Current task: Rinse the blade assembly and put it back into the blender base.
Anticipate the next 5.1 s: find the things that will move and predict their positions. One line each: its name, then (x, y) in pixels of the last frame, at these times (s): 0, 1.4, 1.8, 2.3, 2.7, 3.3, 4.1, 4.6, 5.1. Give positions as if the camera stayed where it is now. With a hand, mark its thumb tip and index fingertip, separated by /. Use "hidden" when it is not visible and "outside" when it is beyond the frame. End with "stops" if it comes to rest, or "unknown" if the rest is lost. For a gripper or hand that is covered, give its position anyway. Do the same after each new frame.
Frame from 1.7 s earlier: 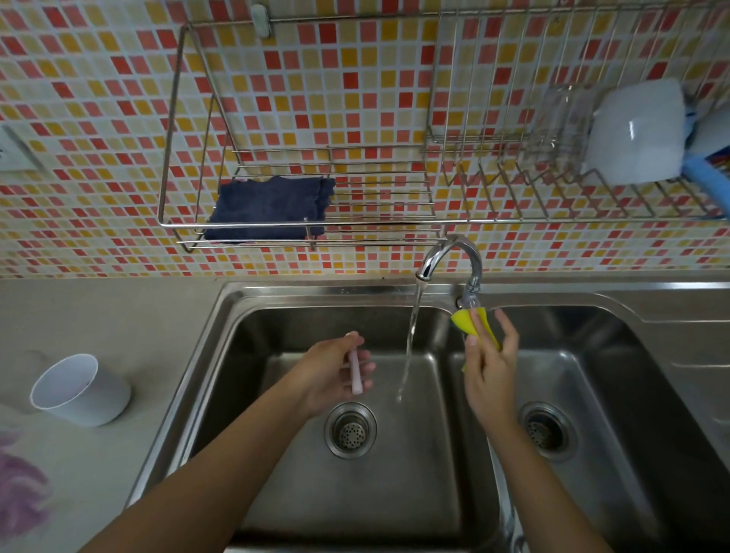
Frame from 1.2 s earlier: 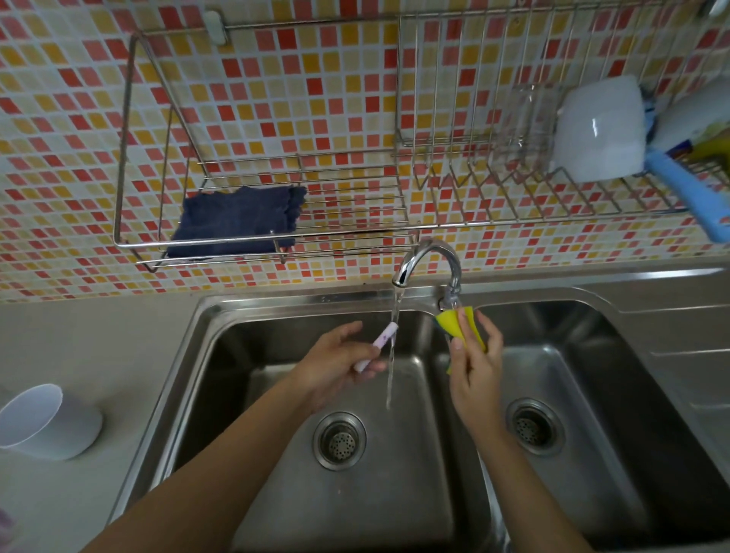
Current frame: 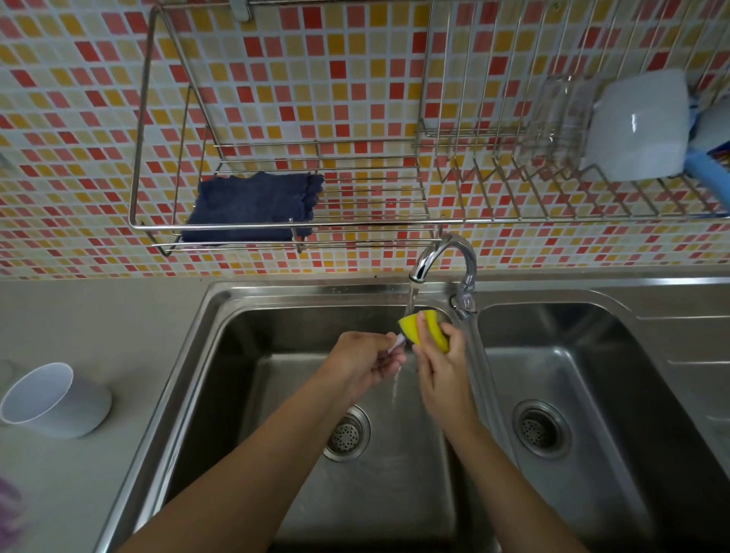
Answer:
small white blade assembly: (395, 344) (413, 315) (413, 309) (406, 303) (415, 310) (403, 313) (414, 312) (381, 349) (343, 347)
yellow sponge: (423, 330) (445, 311) (442, 307) (440, 320) (447, 318) (435, 304) (445, 313) (437, 320) (416, 288)
left hand: (396, 336)/(407, 344) (406, 324)/(410, 318) (412, 310)/(411, 303) (415, 301)/(414, 300) (404, 302)/(405, 302) (392, 309)/(404, 319) (421, 301)/(415, 314) (384, 349)/(373, 339) (348, 342)/(343, 338)
right hand: (423, 340)/(434, 304) (426, 321)/(440, 289) (427, 316)/(435, 287) (430, 330)/(447, 299) (436, 326)/(455, 298) (423, 317)/(440, 286) (435, 311)/(451, 291) (442, 317)/(438, 322) (422, 280)/(417, 320)

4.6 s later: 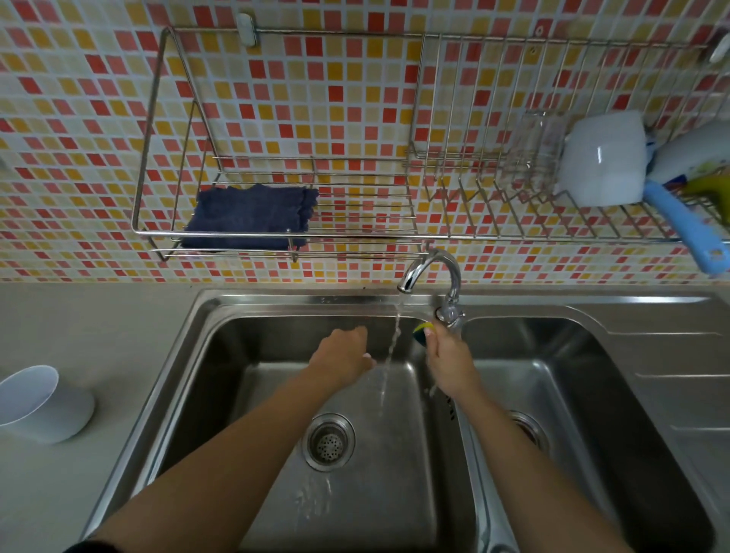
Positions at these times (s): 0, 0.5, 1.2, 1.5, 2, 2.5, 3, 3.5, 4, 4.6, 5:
small white blade assembly: (368, 358) (333, 354) (298, 342) (265, 354) (166, 421) outside (17, 399) (44, 398) hidden hidden hidden
yellow sponge: (423, 332) (403, 302) (342, 207) (330, 207) stops
white blender base: (43, 405) (43, 405) (43, 405) (43, 405) (43, 405) (48, 405) (54, 404) (59, 400) (96, 380) (20, 376) (16, 371)
clear blender cup: hidden outside outside outside outside outside outside outside (60, 385) (29, 396) (16, 409)
left hand: (372, 358)/(361, 348) (338, 350)/(334, 346) (302, 332)/(304, 342) (271, 344)/(269, 325) (160, 402)/(159, 401) outside/(1, 369) (13, 383)/(28, 382) outside (29, 421)/(28, 361) (19, 424)/(37, 375) (17, 423)/(36, 376)
right hand: (428, 328)/(424, 333) (410, 291)/(404, 328) (326, 196)/(343, 172) (316, 170)/(322, 152) (250, 429)/(255, 399) (0, 449)/(73, 376) outside/(57, 381) (10, 449)/(61, 386) (53, 429)/(105, 362) outside/(27, 318) outside/(30, 324)

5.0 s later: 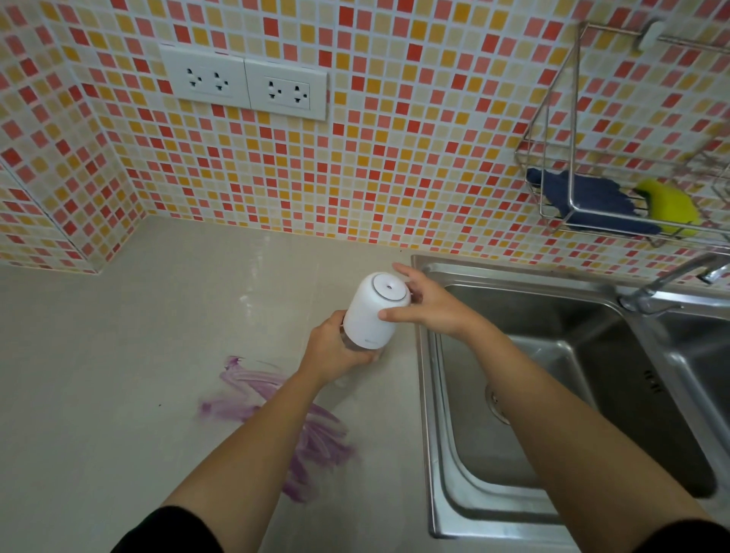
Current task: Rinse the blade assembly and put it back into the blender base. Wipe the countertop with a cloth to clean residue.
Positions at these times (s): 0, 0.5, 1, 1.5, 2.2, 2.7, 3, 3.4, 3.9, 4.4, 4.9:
white blender base: (375, 310) (370, 320) (368, 331) stops
clear blender cup: (351, 342) (359, 355) hidden hidden hidden hidden hidden hidden (353, 361) stops
dark blue cloth: (591, 203) (591, 203) (591, 203) (591, 203) (598, 205) (643, 182) (671, 172) (336, 262) (132, 484) (155, 464) (157, 487)
left hand: (381, 354)/(358, 316) (357, 370)/(346, 316) (339, 267)/(322, 239) (655, 167)/(642, 121) (569, 189)/(548, 183) (647, 136)/(649, 125) (691, 109)/outside (313, 228)/(291, 223) (130, 441)/(110, 445) (197, 449)/(191, 403) (181, 474)/(188, 445)
right hand: (376, 315)/(386, 272) (364, 330)/(380, 288) (360, 338)/(383, 290) (674, 191)/(657, 169) (691, 208)/(674, 189) (713, 176)/(716, 150) (700, 120)/(685, 87) (353, 228)/(349, 208) (180, 424)/(183, 415) (340, 422)/(346, 409) (393, 428)/(407, 400)

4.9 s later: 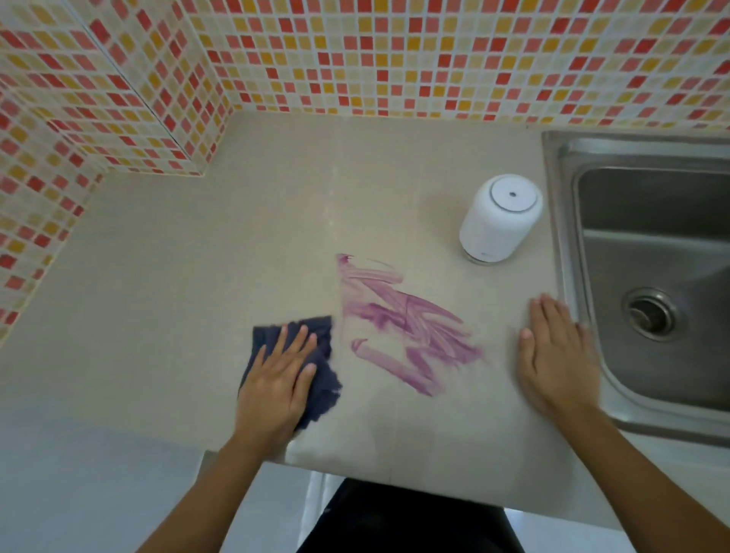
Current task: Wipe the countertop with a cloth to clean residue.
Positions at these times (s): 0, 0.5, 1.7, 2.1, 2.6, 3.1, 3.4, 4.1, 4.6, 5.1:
white blender base: (501, 218) (501, 218) (501, 215) (581, 117) (598, 128) (590, 144) (568, 157) (491, 208) stops
dark blue cloth: (292, 369) (371, 363) (330, 302) (427, 203) (446, 201) (422, 234) (490, 313) (367, 319) (370, 308) (357, 331)
left hand: (313, 360)/(312, 336) (382, 360)/(379, 339) (340, 279)/(340, 262) (455, 206)/(455, 189) (469, 194)/(470, 180) (452, 229)/(452, 221) (516, 323)/(522, 315) (372, 324)/(381, 309) (400, 317)/(401, 285) (416, 340)/(390, 300)
right hand: (528, 331)/(539, 304) (527, 331)/(538, 302) (475, 256)/(508, 200) (534, 178)/(582, 114) (551, 182)/(598, 120) (547, 198)/(591, 140) (532, 207)/(575, 151) (468, 256)/(496, 200) (523, 364)/(541, 321) (534, 395)/(545, 350)

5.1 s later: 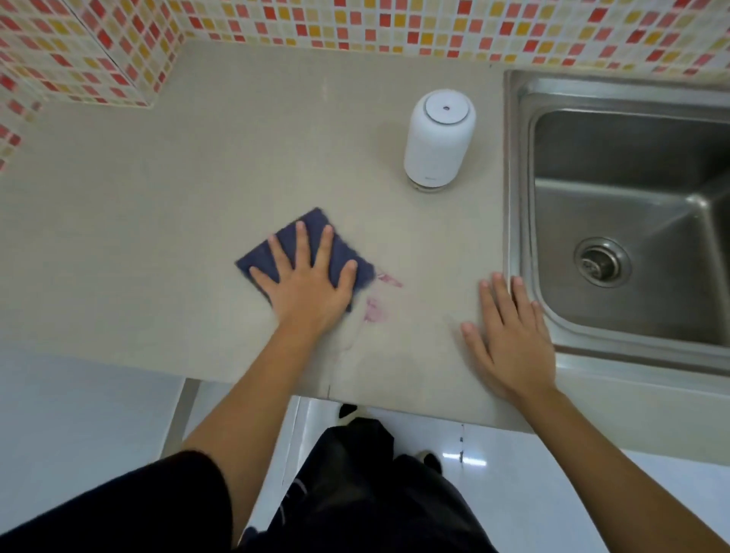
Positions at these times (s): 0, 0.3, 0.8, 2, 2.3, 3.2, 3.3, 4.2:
dark blue cloth: (306, 263) (326, 354) (409, 372) (593, 410) (480, 401) (365, 282) (426, 337) (477, 227)
left hand: (364, 272)/(340, 234) (358, 366)/(353, 321) (421, 374)/(417, 344) (618, 440)/(608, 411) (504, 418)/(493, 388) (398, 292)/(388, 267) (453, 343)/(444, 315) (497, 230)/(500, 203)
right hand: (470, 320)/(488, 282) (498, 370)/(502, 323) (525, 387)/(522, 342) (715, 402)/(711, 357) (715, 403)/(710, 357) (528, 347)/(527, 301) (523, 349)/(524, 306) (519, 343)/(524, 300)

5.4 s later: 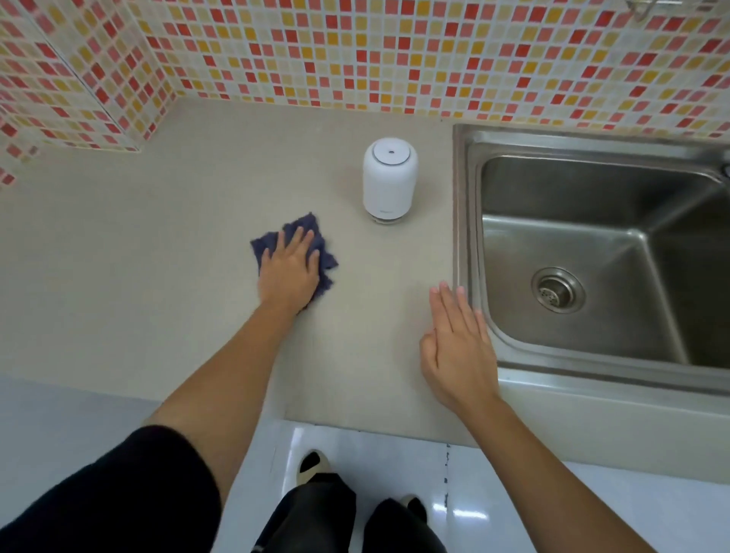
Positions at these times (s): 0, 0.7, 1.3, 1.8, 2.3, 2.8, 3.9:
dark blue cloth: (294, 258) (236, 186) (185, 228) (134, 353) (291, 366) (388, 334) outside
left hand: (323, 252)/(317, 232) (254, 180)/(251, 165) (204, 223)/(204, 212) (138, 338)/(145, 320) (311, 373)/(320, 349) (412, 337)/(422, 303) outside
right hand: (428, 330)/(431, 287) (339, 305)/(354, 276) (338, 304)/(354, 273) (334, 304)/(352, 273) (388, 315)/(406, 286) (485, 308)/(480, 305) outside

